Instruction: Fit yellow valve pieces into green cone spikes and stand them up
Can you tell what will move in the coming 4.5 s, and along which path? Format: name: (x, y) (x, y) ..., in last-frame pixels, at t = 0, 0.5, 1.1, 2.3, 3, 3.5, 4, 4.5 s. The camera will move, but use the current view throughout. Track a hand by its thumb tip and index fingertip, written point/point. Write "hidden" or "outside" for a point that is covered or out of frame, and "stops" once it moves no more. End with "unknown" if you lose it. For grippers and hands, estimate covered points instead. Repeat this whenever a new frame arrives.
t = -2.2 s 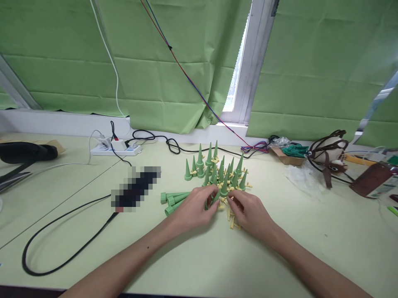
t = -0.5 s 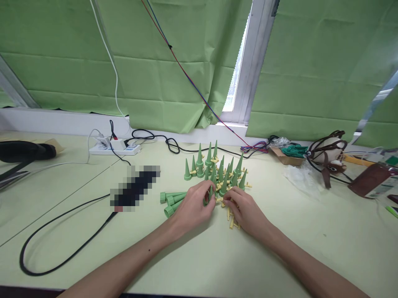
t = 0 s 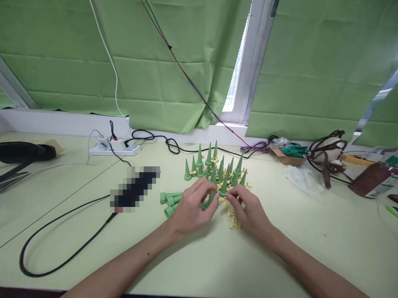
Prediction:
left hand: (217, 195)/(218, 196) (226, 209)/(226, 208) (223, 205)/(223, 208) (221, 199)/(224, 202) (219, 198)/(223, 200) (218, 198)/(224, 199) (215, 191)/(216, 188) (218, 197)/(219, 186)
right hand: (230, 194)/(231, 203) (230, 196)/(231, 205) (227, 203)/(222, 198) (231, 197)/(225, 198) (232, 196)/(227, 197) (233, 195)/(228, 196) stops

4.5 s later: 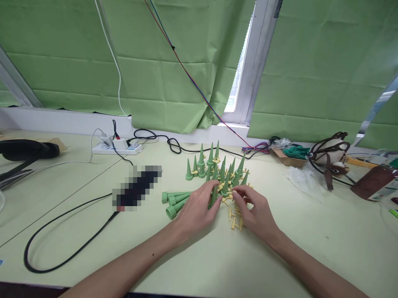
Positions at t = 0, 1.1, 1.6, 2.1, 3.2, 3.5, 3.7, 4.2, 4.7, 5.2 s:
left hand: (220, 197)/(221, 186) (220, 191)/(217, 197) (220, 189)/(218, 194) (220, 188)/(218, 193) (225, 192)/(222, 195) (227, 199)/(223, 195) (227, 199)/(224, 196) (226, 198)/(224, 196) (225, 200)/(224, 198) (225, 202)/(227, 200)
right hand: (235, 193)/(231, 194) (235, 192)/(232, 193) (234, 194)/(231, 195) (234, 194)/(231, 195) (232, 195)/(228, 196) (232, 195)/(227, 196) (232, 196)/(227, 197) (230, 198)/(226, 197) (230, 198)/(227, 200) (230, 197)/(234, 210)

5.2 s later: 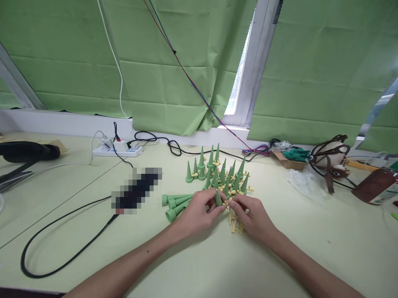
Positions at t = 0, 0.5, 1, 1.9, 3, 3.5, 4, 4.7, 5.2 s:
right hand: (230, 200)/(235, 214) (230, 203)/(227, 201) (230, 201)/(239, 216) (230, 203)/(227, 206) (229, 203)/(227, 208) (230, 205)/(227, 207) (229, 205)/(230, 211) (229, 206)/(226, 207) (228, 205)/(228, 211)

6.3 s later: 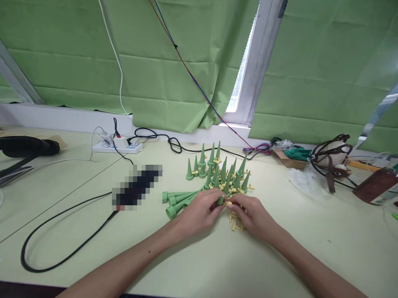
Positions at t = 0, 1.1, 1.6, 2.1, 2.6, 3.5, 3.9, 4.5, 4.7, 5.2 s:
left hand: (222, 204)/(228, 206) (220, 205)/(229, 207) (220, 206)/(227, 209) (218, 206)/(227, 209) (217, 205)/(228, 207) (219, 208)/(226, 212) stops

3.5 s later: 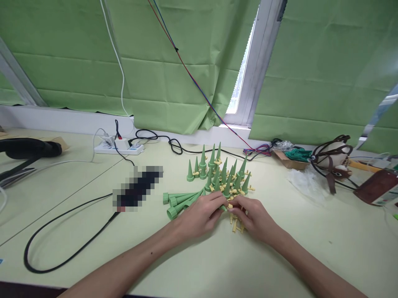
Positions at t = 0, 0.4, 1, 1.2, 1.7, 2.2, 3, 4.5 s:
green cone spike: (223, 207) (224, 207) (223, 207) (223, 207) (224, 207) (224, 204) (193, 168) (198, 174)
left hand: (220, 209)/(227, 213) (220, 209)/(227, 214) (221, 209)/(227, 214) (222, 209)/(227, 214) (221, 209)/(227, 214) (219, 206)/(228, 208) (197, 171)/(195, 175) (211, 195)/(202, 202)
right hand: (232, 206)/(232, 213) (232, 207)/(234, 214) (231, 207)/(235, 216) (232, 207)/(235, 216) (231, 206)/(236, 217) (230, 205)/(229, 192) (219, 231)/(214, 235) (212, 234)/(217, 243)

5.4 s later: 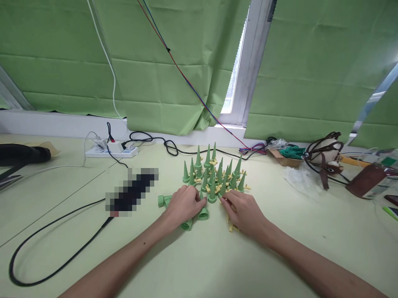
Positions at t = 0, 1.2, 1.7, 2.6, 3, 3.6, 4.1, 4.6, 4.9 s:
green cone spike: (203, 207) (206, 199) (211, 206) (211, 207) (212, 205) (211, 205) (212, 208) (211, 211) (211, 203)
left hand: (204, 197)/(195, 210) (207, 191)/(201, 197) (215, 202)/(208, 209) (216, 199)/(207, 209) (216, 202)/(208, 209) (215, 199)/(212, 198) (220, 210)/(220, 210) (217, 204)/(218, 209) (217, 204)/(216, 203)
right hand: (223, 198)/(224, 205) (224, 200)/(224, 204) (223, 210)/(233, 214) (223, 208)/(227, 211) (224, 204)/(229, 209) (227, 200)/(225, 202) (228, 203)/(226, 206) stops

